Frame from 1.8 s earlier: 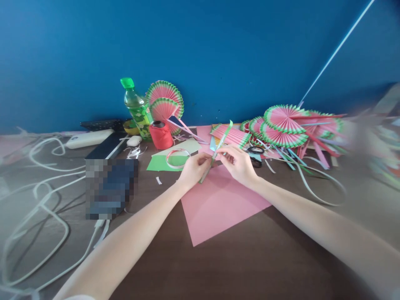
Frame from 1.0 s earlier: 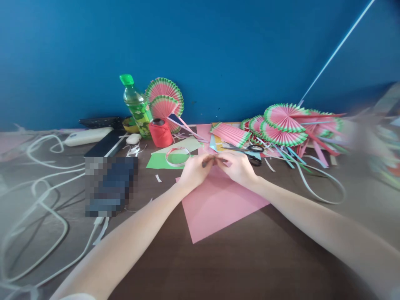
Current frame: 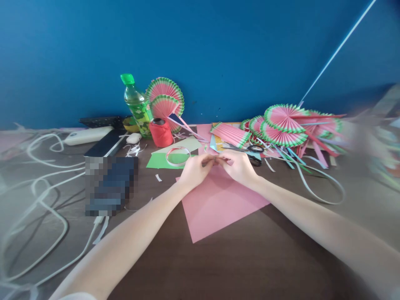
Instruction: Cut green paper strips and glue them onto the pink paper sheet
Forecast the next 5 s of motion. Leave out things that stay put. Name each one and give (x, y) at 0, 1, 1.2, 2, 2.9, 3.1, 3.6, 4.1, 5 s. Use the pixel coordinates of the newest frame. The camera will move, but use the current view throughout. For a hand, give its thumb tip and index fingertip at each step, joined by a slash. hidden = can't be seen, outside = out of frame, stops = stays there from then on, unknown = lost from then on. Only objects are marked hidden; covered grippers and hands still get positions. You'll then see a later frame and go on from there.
narrow green paper strip: (215, 158) (215, 159) (215, 159) (216, 156) (204, 155) (203, 155) (209, 155) (207, 154) (208, 150)
left hand: (211, 163)/(218, 161) (211, 162)/(217, 161) (211, 163)/(218, 161) (211, 161)/(216, 162) (206, 152)/(206, 149) (205, 151)/(205, 148) (212, 150)/(213, 145) (208, 148)/(209, 142) (206, 145)/(205, 147)
right hand: (218, 159)/(217, 164) (218, 160)/(217, 165) (219, 161)/(217, 164) (228, 150)/(225, 152) (247, 136)/(242, 135) (243, 136)/(238, 142) (210, 162)/(213, 171) (209, 164)/(213, 174) (218, 162)/(220, 167)

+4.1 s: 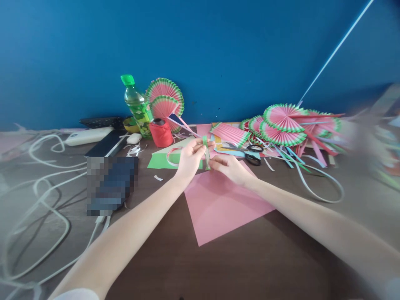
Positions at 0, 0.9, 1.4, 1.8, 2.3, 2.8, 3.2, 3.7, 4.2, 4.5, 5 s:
left hand: (208, 147)/(209, 142) (206, 145)/(204, 147) (205, 159)/(206, 163) (211, 159)/(213, 160) (209, 161)/(213, 163) (207, 162)/(211, 166) (213, 164)/(211, 164) (210, 160)/(213, 163) (211, 161)/(215, 165) (210, 160)/(215, 165) (208, 153)/(209, 160)
right hand: (209, 164)/(213, 173) (217, 162)/(220, 166) (225, 155)/(230, 160) (221, 153)/(215, 153) (216, 154)/(212, 158) (214, 157)/(210, 162) (215, 157)/(215, 163) (218, 156)/(216, 162) (218, 157)/(216, 162) (221, 153)/(218, 157) (256, 134)/(256, 141)

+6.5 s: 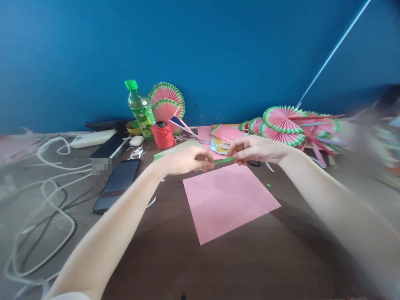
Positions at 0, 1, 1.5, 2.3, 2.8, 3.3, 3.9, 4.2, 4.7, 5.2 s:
narrow green paper strip: (219, 162) (212, 176) stops
left hand: (213, 166)/(213, 165) (193, 182)/(195, 179) (191, 180)/(189, 180) (187, 177)/(188, 177) (183, 178)/(182, 180) (184, 178)/(180, 180) (186, 178)/(180, 180) stops
right hand: (233, 160)/(228, 157) (237, 180)/(238, 177) (239, 175)/(239, 173) (236, 169)/(242, 170) (232, 174)/(242, 172) stops

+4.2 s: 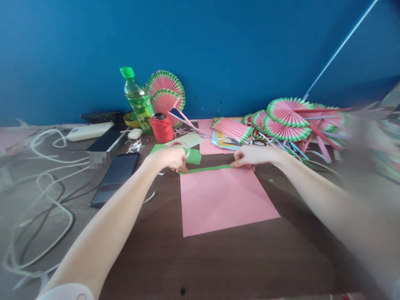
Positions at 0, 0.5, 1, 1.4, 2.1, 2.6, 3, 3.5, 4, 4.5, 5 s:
left hand: (186, 172)/(180, 174) (187, 171)/(180, 174) (188, 173)/(181, 174) (187, 173)/(181, 173) (187, 173)/(180, 173) (185, 174)/(177, 174) (179, 175)/(172, 175) (202, 157)/(208, 160) (201, 183)/(203, 166) (200, 183)/(209, 169) unknown

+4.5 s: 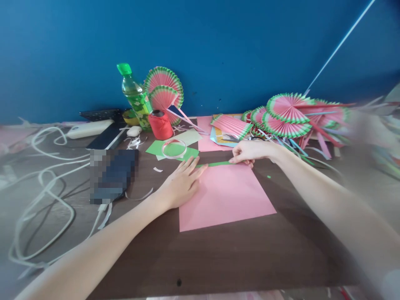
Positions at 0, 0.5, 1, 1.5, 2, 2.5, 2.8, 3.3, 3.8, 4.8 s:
right hand: (229, 165)/(241, 162) (232, 164)/(242, 162) (234, 164)/(245, 161) (237, 163)/(245, 162) (239, 162)/(252, 159) (235, 161)/(252, 159) (239, 162)/(254, 159) (208, 163)/(228, 164) (234, 161)/(252, 160) (185, 144)/(181, 138)

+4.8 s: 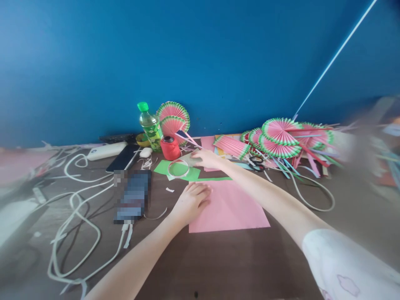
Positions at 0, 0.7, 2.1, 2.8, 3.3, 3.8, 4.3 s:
pale green paper sheet: (184, 163) (186, 163) (208, 179) (197, 184) (192, 183) (201, 172) (192, 166)
black-handled scissors: (254, 162) (254, 162) (254, 162) (255, 160) (258, 157) (275, 154) (241, 190)
left hand: (208, 200)/(212, 192) (205, 197)/(208, 185) (203, 180)/(202, 173) (191, 176)/(207, 171) (189, 170)/(205, 171) (197, 172)/(192, 169) (188, 168)/(187, 161)
right hand: (193, 164)/(190, 158) (201, 166)/(194, 167) (271, 162)/(267, 159) (265, 162)/(257, 160) (265, 159)/(260, 156) (278, 158)/(274, 154) (236, 193)/(238, 188)

